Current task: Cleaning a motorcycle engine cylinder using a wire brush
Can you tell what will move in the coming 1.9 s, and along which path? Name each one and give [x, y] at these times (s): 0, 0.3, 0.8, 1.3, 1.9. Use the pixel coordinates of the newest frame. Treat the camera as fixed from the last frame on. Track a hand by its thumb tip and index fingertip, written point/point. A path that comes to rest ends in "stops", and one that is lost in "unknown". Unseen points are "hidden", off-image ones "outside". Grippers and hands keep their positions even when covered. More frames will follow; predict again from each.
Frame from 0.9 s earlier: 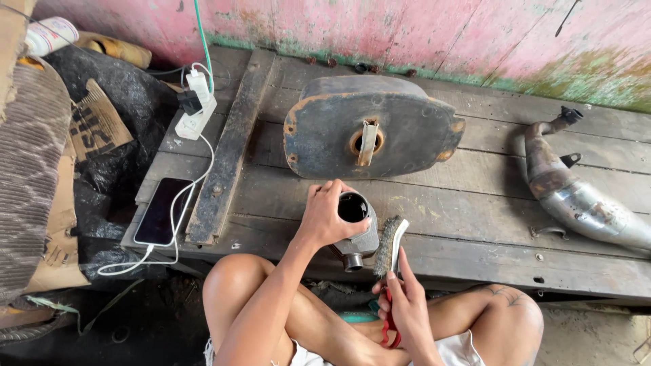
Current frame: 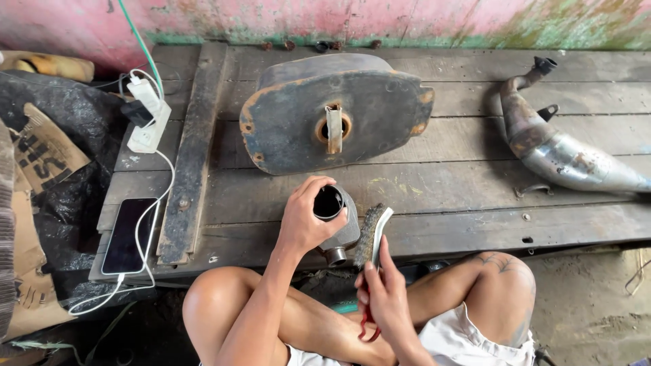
wire brush with red handle: [372, 249] [372, 243] [373, 237] [371, 248] [375, 216]
right hand: [368, 265]/[385, 235] [370, 256]/[384, 226] [371, 246]/[380, 222] [369, 257]/[378, 233] [371, 227]/[382, 208]

